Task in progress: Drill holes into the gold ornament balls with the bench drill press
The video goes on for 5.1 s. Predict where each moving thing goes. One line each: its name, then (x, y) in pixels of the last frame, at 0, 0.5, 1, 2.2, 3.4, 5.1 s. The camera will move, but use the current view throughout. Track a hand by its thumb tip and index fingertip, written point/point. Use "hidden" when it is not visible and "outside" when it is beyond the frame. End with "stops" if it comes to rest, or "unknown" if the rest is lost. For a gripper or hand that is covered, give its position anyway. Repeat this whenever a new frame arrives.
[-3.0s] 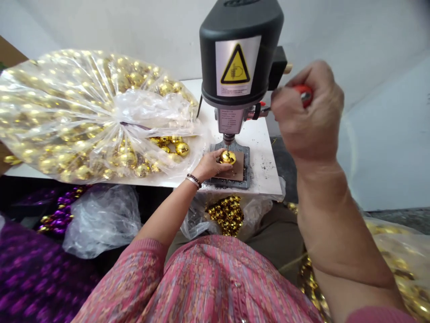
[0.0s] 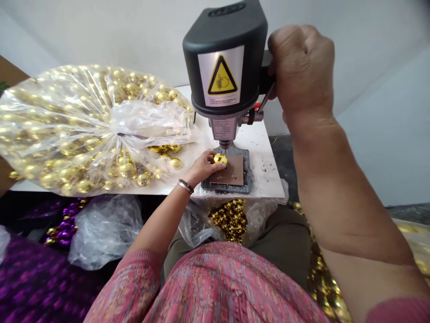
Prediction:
drill press lever with red knob: (296, 56) (294, 53) (292, 52) (279, 149) (303, 103) (302, 68)
gold ornament ball: hidden (175, 148) (175, 148) (175, 148) (174, 148) (219, 161)
left hand: (227, 165)/(218, 155) (231, 169)/(227, 161) (229, 168)/(227, 160) (232, 173)/(231, 160) (172, 156)/(176, 149) (226, 164)/(222, 160)
right hand: (270, 32)/(274, 57) (268, 22)/(275, 52) (282, 20)/(276, 51) (263, 142)/(263, 143) (277, 89)/(281, 100) (268, 55)/(287, 74)

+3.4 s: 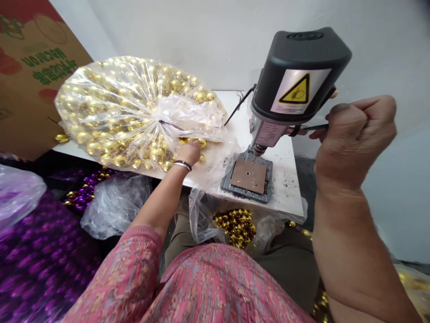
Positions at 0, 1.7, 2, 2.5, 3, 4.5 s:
drill press lever with red knob: (356, 124) (365, 92) (368, 82) (352, 122) (317, 161) (353, 126)
gold ornament ball: (201, 144) (243, 165) (244, 165) (249, 168) (250, 169) hidden
left hand: (198, 150)/(202, 145) (249, 169)/(246, 164) (251, 171)/(247, 164) (254, 177)/(252, 162) (255, 177)/(254, 167) (199, 153)/(193, 151)
right hand: (332, 107)/(331, 118) (330, 75)/(349, 95) (342, 63)/(348, 84) (316, 112)/(337, 122) (299, 152)/(294, 152) (330, 113)/(329, 125)

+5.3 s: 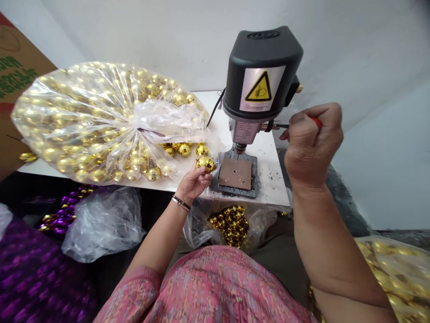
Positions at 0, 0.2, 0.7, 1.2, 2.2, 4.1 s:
drill press lever with red knob: (314, 124) (313, 125) (312, 122) (320, 110) (302, 144) hidden
gold ornament ball: (205, 164) (209, 165) (226, 165) (231, 164) (237, 167) hidden
left hand: (209, 165)/(208, 156) (203, 157)/(205, 153) (233, 169)/(229, 163) (233, 173)/(231, 158) (239, 176)/(237, 160) (212, 152)/(208, 150)
right hand: (290, 115)/(292, 122) (289, 117)/(292, 123) (289, 113)/(293, 122) (295, 98)/(310, 114) (281, 134)/(284, 138) (301, 97)/(299, 115)

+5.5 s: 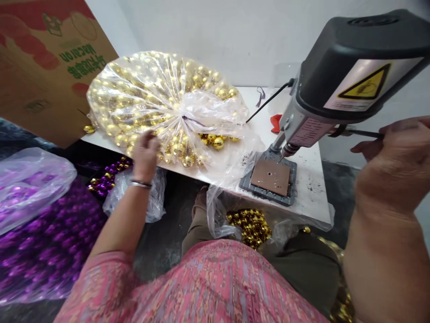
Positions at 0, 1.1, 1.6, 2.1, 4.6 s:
drill press lever with red knob: (413, 137) outside outside hidden (418, 138)
gold ornament ball: (218, 142) (243, 152) (264, 163) (268, 169) hidden
left hand: (185, 145)/(188, 142) (252, 150)/(248, 148) (274, 166)/(269, 158) (275, 177)/(273, 160) (208, 145)/(210, 146)
right hand: (390, 123)/(394, 135) (393, 119)/(387, 129) outside/(413, 73) unknown

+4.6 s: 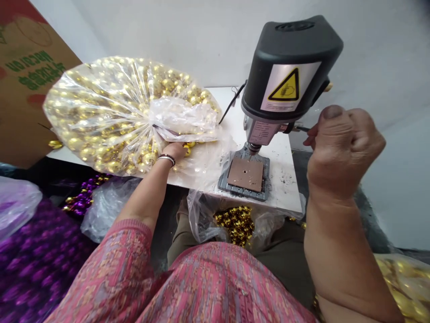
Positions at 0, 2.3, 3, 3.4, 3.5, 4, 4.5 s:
drill press lever with red knob: (343, 133) hidden (304, 169) (361, 109) (364, 110) (359, 113) (366, 76)
gold ornament ball: hidden (246, 167) (248, 167) (244, 172) (246, 183) hidden hidden
gold ornament ball: hidden (199, 156) (199, 156) (199, 156) (199, 156) (200, 155) (227, 158)
left hand: (187, 150)/(188, 151) (251, 176)/(248, 168) (250, 176)/(249, 168) (249, 184)/(249, 168) (245, 189)/(246, 170) (197, 160)/(205, 151) (231, 159)/(229, 157)

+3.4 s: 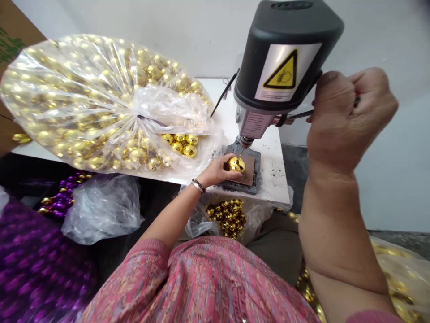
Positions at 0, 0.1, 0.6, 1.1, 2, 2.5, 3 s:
drill press lever with red knob: (353, 100) (355, 102) (351, 104) (358, 66) (326, 121) (311, 147) (302, 157)
gold ornament ball: (236, 166) (238, 177) hidden hidden hidden hidden hidden
gold ornament ball: (190, 151) (190, 151) (191, 149) (218, 152) (240, 160) stops
left hand: (241, 177)/(240, 162) (237, 182)/(238, 163) (188, 154)/(196, 145) (222, 153)/(221, 151) (241, 167)/(238, 154) stops
right hand: (330, 67)/(324, 104) (332, 62)/(330, 102) (334, 73)/(324, 108) (329, 44)/(330, 73) unknown

